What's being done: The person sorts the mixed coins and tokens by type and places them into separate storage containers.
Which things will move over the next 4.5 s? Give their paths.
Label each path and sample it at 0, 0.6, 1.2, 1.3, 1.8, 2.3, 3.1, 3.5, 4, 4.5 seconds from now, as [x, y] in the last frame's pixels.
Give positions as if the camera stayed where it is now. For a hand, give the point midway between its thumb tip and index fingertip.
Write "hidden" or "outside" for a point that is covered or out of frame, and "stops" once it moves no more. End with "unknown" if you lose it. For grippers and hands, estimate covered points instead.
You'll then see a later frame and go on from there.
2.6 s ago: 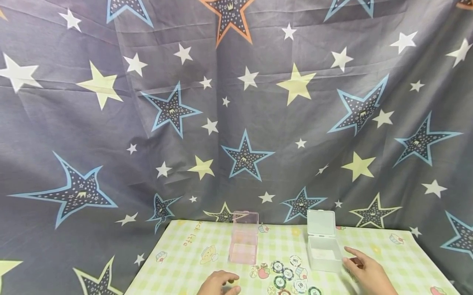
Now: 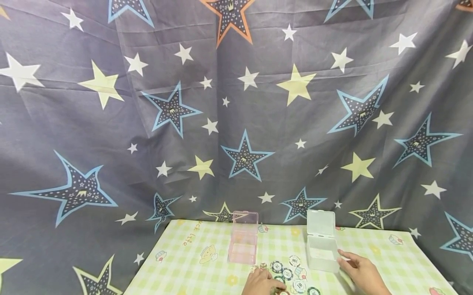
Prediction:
red poker chip: [285, 293] hidden hidden hidden [283, 292] [283, 274] [304, 255] [308, 256] [311, 253] [313, 254]
left hand: [280, 290] [280, 293] [277, 294] [277, 294] [279, 291] [279, 275] [299, 255] [303, 256] [307, 251] [307, 251]

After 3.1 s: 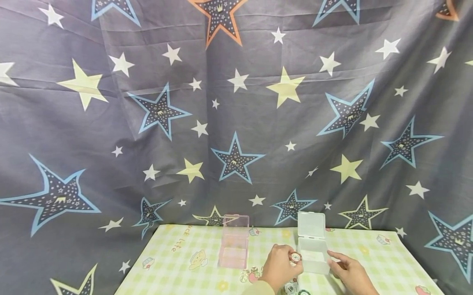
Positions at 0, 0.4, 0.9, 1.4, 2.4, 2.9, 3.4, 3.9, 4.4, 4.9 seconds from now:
left hand: [290, 258] [294, 259] [297, 254] [298, 254] [296, 253] [280, 270] [268, 279] [267, 285] stops

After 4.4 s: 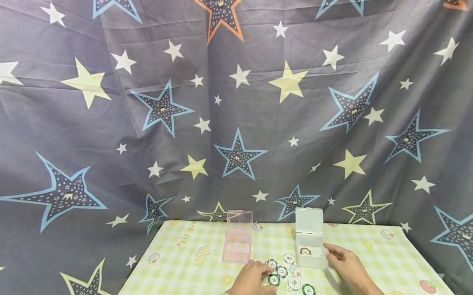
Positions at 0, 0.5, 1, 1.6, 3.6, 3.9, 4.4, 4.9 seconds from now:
green poker chip: [274, 280] [274, 280] [274, 280] [274, 281] [276, 279] [280, 270] [289, 256] [296, 252]
left hand: [269, 278] [269, 279] [270, 279] [270, 280] [273, 279] [276, 270] [284, 256] [292, 251]

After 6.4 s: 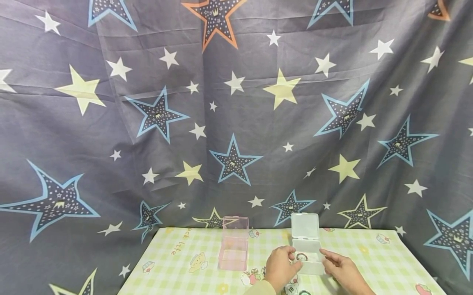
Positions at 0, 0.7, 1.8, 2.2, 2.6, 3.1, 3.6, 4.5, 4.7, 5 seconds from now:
green poker chip: [305, 293] [305, 293] [305, 293] [305, 293] [305, 293] [304, 293] [305, 294] [297, 278] [294, 272] [291, 262]
left hand: [292, 254] [289, 257] [293, 281] [295, 283] [300, 286] [300, 285] [301, 285] [292, 271] [288, 265] [286, 257]

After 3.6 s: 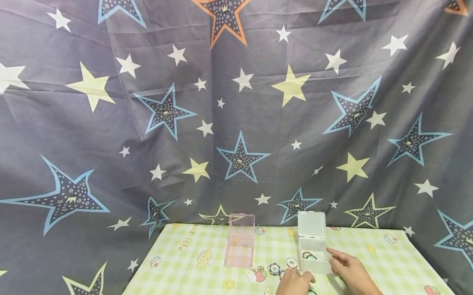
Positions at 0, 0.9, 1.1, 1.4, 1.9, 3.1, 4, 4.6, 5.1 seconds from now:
green poker chip: [311, 293] [304, 276] [300, 270] [298, 260] [300, 256] [306, 258] stops
left hand: [307, 283] [299, 269] [295, 263] [292, 255] [295, 251] [286, 267] [288, 282] [290, 282] [292, 284]

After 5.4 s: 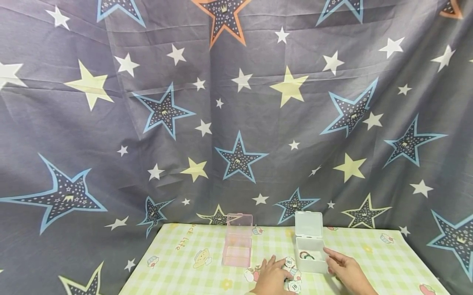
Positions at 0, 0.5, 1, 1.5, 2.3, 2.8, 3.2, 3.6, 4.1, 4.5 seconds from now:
white poker chip: [294, 287] [294, 287] [294, 287] [294, 287] [297, 288] [298, 289] [297, 288] [294, 285] [288, 279] [286, 275]
left hand: [289, 284] [290, 283] [290, 284] [291, 286] [293, 286] [291, 286] [292, 285] [290, 284] [285, 279] [282, 275]

